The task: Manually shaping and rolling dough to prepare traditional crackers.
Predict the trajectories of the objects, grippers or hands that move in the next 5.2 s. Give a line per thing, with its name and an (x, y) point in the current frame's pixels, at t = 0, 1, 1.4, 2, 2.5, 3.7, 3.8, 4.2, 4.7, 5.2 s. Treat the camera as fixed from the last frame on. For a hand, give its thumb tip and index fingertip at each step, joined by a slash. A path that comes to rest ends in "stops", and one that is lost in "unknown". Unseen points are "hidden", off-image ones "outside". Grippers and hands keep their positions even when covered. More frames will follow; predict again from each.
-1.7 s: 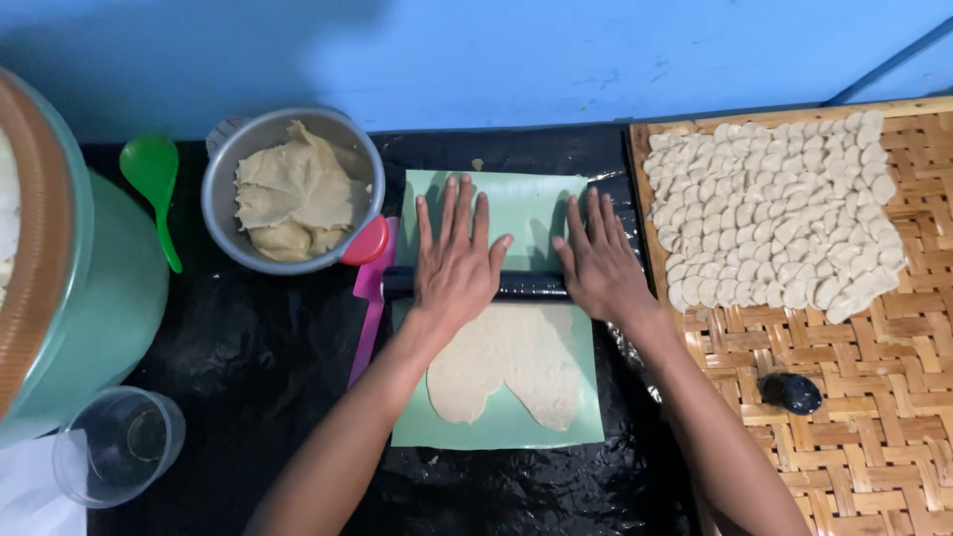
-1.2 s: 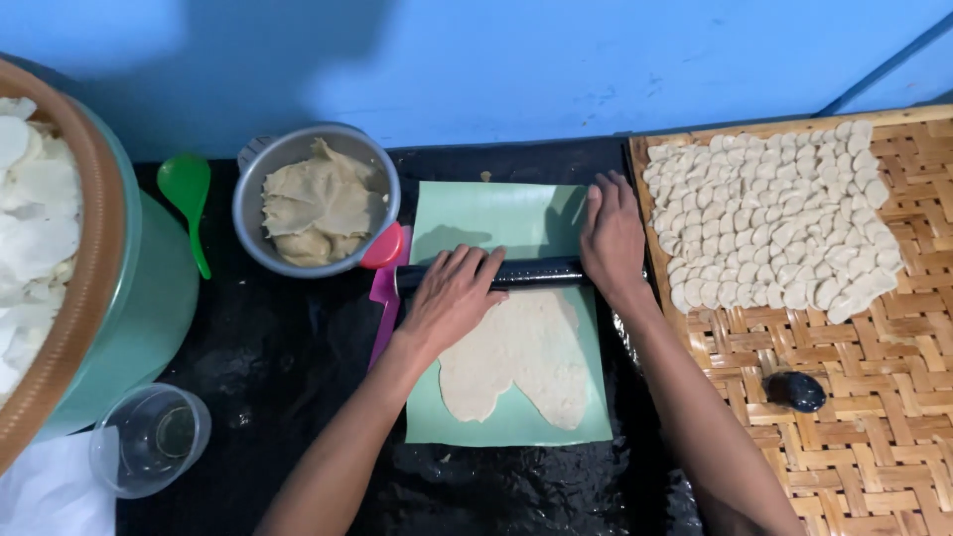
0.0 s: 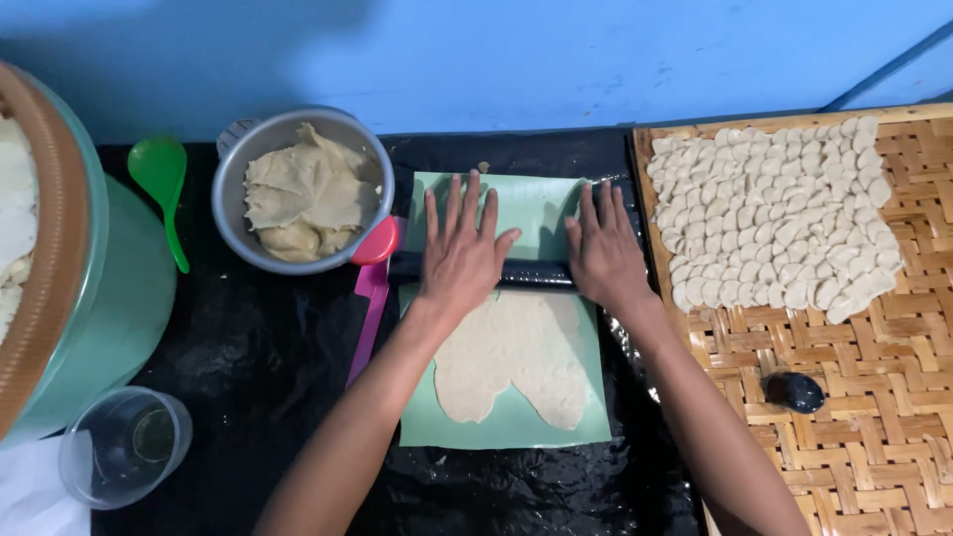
black rolling pin: (515, 274) (522, 287) (530, 329) (526, 287) (534, 343) (535, 409) (536, 402) (534, 351) (530, 310) (534, 262)
left hand: (516, 232)/(489, 190) (534, 313)/(495, 244) (519, 380)/(502, 329) (509, 230)/(472, 185) (517, 358)/(493, 303) (492, 431)/(501, 392) (498, 429)/(503, 392) (488, 371)/(495, 341) (512, 310)/(489, 256) (524, 205)/(500, 168)
right hand: (571, 223)/(589, 188) (573, 244)/(588, 205) (585, 341)/(600, 289) (571, 231)/(588, 193) (588, 351)/(606, 298) (590, 438)/(610, 403) (586, 432)/(606, 395) (565, 381)/(582, 342) (555, 308)/(571, 261) (571, 206)/(588, 170)

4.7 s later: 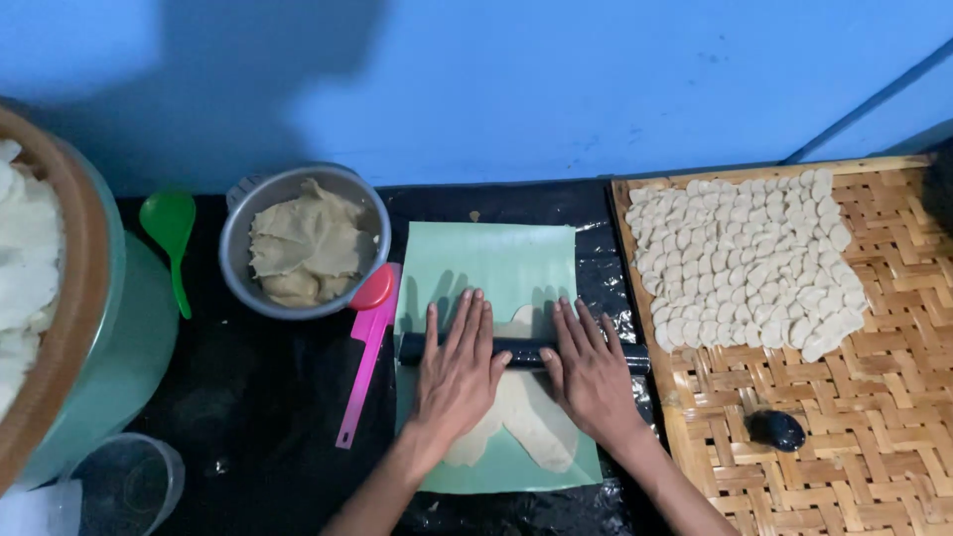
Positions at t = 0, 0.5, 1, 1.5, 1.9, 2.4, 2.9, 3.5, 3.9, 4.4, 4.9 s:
black rolling pin: (523, 354) (525, 307) (530, 289) (529, 284) (534, 298) (545, 299) (539, 280) stops
pink spatula: (369, 353) (369, 353) (369, 353) (369, 353) (375, 359) (343, 340) (317, 252) (348, 255) (345, 267) (323, 291) (389, 382)
small dough lump: hidden hidden hidden hidden hidden hidden hidden hidden hidden (391, 239) (451, 316)
left hand: (505, 355)/(483, 302) (515, 253)/(492, 218) (510, 312)/(512, 271) (432, 323)/(420, 307) (376, 384)/(360, 367) (305, 414)/(300, 391) (296, 275)/(298, 280) (325, 257)/(324, 259) (329, 264)/(326, 268) (309, 289)/(308, 300) (371, 393)/(373, 384)
right hand: (547, 352)/(562, 306) (560, 253)/(575, 220) (561, 243)/(571, 217) (556, 255)/(571, 228) (524, 271)/(539, 245) (490, 273)/(501, 245) (394, 292)/(411, 253) (395, 288)/(409, 247) (397, 288)/(410, 248) (407, 332)/(413, 286) (497, 492)/(469, 463)

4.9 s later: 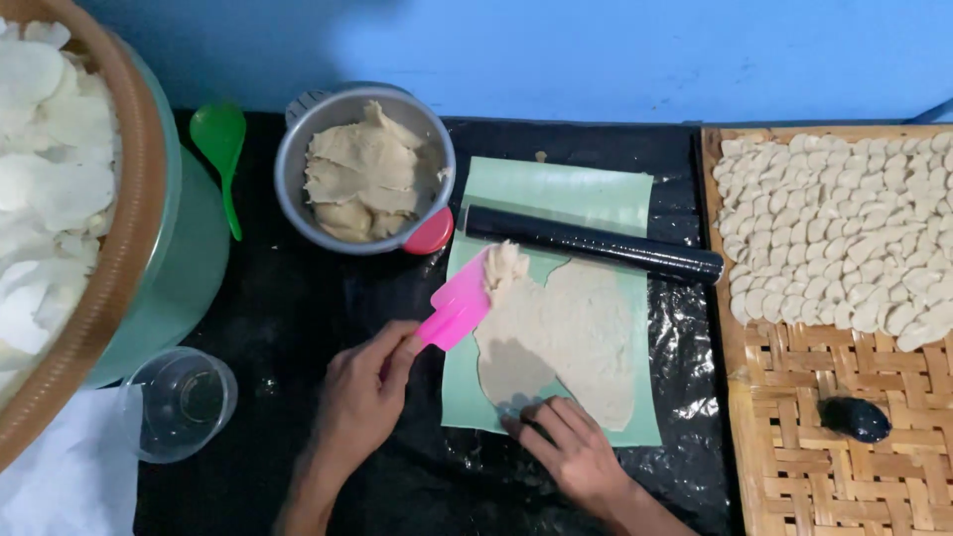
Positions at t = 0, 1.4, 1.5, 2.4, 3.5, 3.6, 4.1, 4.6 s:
black rolling pin: (593, 244) (593, 244) (593, 244) (593, 244) (593, 244) (593, 244) (595, 231) (599, 288)
pink spatula: (436, 328) (469, 338) (469, 341) (469, 337) (351, 199) (352, 203) (366, 250) (366, 250)
small dough lump: (505, 266) (488, 273) (487, 274) (486, 278) (488, 303) stops
left hand: (417, 337)/(420, 328) (472, 413)/(456, 336) (473, 417)/(456, 338) (468, 398)/(466, 329) (344, 233)/(345, 220) (346, 234)/(349, 231) (498, 417)/(465, 410) (492, 420)/(478, 419)
right hand: (534, 449)/(509, 417) (562, 416)/(555, 398) (562, 421)/(557, 399) (561, 416)/(556, 396) (558, 433)/(563, 415) (582, 382)/(585, 362) (606, 261)/(623, 212) (625, 329)/(628, 271)

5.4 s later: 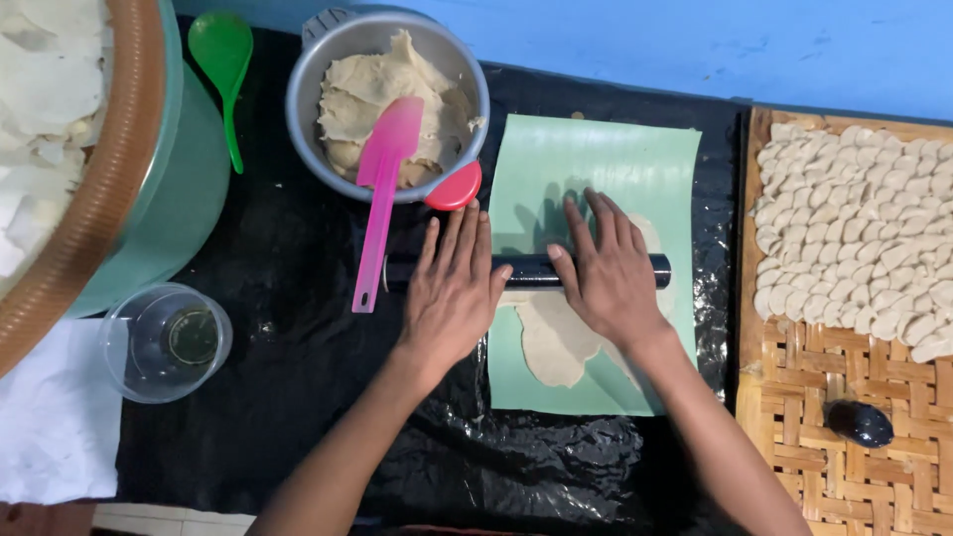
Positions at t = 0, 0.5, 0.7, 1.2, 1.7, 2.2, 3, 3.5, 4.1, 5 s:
black rolling pin: (527, 272) (532, 310) (534, 324) (534, 289) (537, 331) (538, 365) (549, 330) (553, 367) (550, 384) (545, 376)
light green leaf mat: (591, 265) (591, 265) (591, 265) (591, 265) (591, 265) (591, 265) (591, 265) (591, 265) (573, 292) (578, 249)
flattened dough sheet: (573, 316) (573, 316) (573, 316) (573, 316) (573, 316) (573, 316) (573, 316) (573, 316) (573, 334) (570, 293)
left hand: (508, 270)/(479, 214) (481, 351)/(487, 293) (475, 364)/(489, 317) (502, 260)/(476, 211) (493, 352)/(482, 296) (488, 386)/(491, 351) (513, 351)/(494, 283) (483, 418)/(493, 366) (505, 403)/(500, 356) (508, 400)/(500, 346)
right hand: (553, 249)/(572, 200) (565, 324)/(583, 269) (574, 352)/(584, 297) (582, 249)/(609, 198) (588, 341)/(614, 287) (604, 377)/(617, 352) (593, 318)/(619, 265) (603, 402)/(617, 351) (593, 461)/(577, 433) (573, 393)/(580, 348)

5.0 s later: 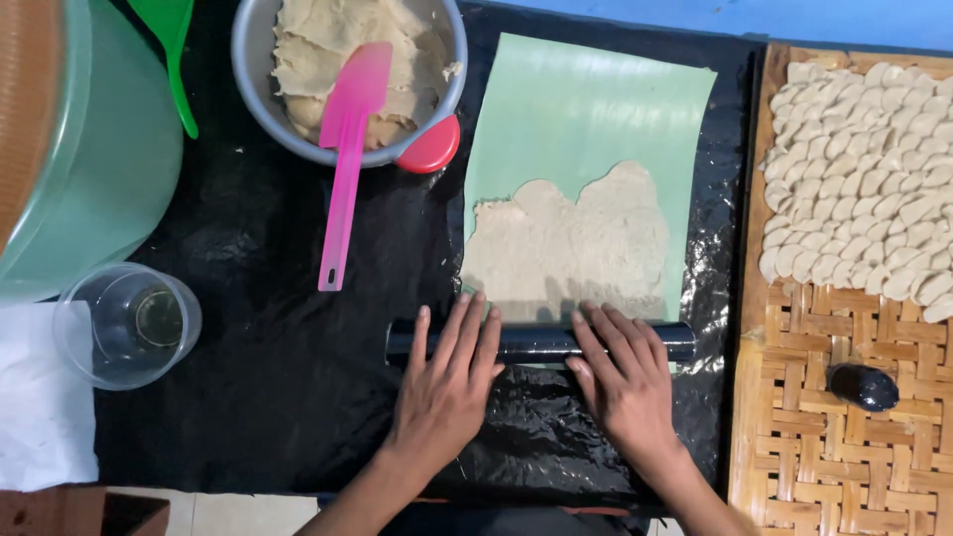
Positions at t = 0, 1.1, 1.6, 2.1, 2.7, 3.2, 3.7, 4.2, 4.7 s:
black rolling pin: (541, 342) (548, 314) (555, 355) (543, 345) (549, 311) (550, 255) (558, 239) (553, 318) (554, 259)
light green leaf mat: (578, 208) (578, 208) (587, 215) (588, 278) stops
flattened dough sheet: (567, 256) (567, 256) (574, 262) (580, 319) (565, 331) stops
left hand: (502, 366)/(492, 312) (527, 329)/(496, 263) (501, 380)/(511, 339) (490, 363)/(500, 328) (516, 324)/(497, 257) (534, 220)/(517, 159) (512, 266)/(512, 216) (508, 339)/(506, 288) (533, 223)/(512, 155)
right hand: (570, 358)/(578, 312) (587, 314)/(620, 254) (589, 399)/(589, 381) (617, 452)/(612, 425) (553, 333)/(571, 279) (565, 209)/(600, 159) (587, 205)/(611, 162) (574, 334)/(601, 279) (592, 204)/(624, 147)

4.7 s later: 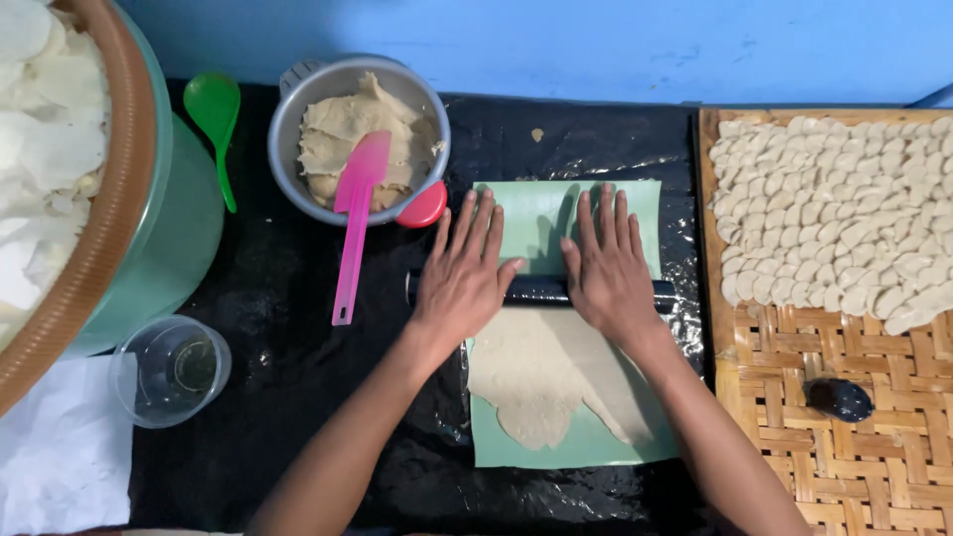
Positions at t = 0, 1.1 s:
black rolling pin: (541, 292) (537, 328)
left hand: (518, 262)/(495, 207) (515, 352)/(506, 299)
right hand: (568, 242)/(588, 194) (583, 333)/(594, 286)

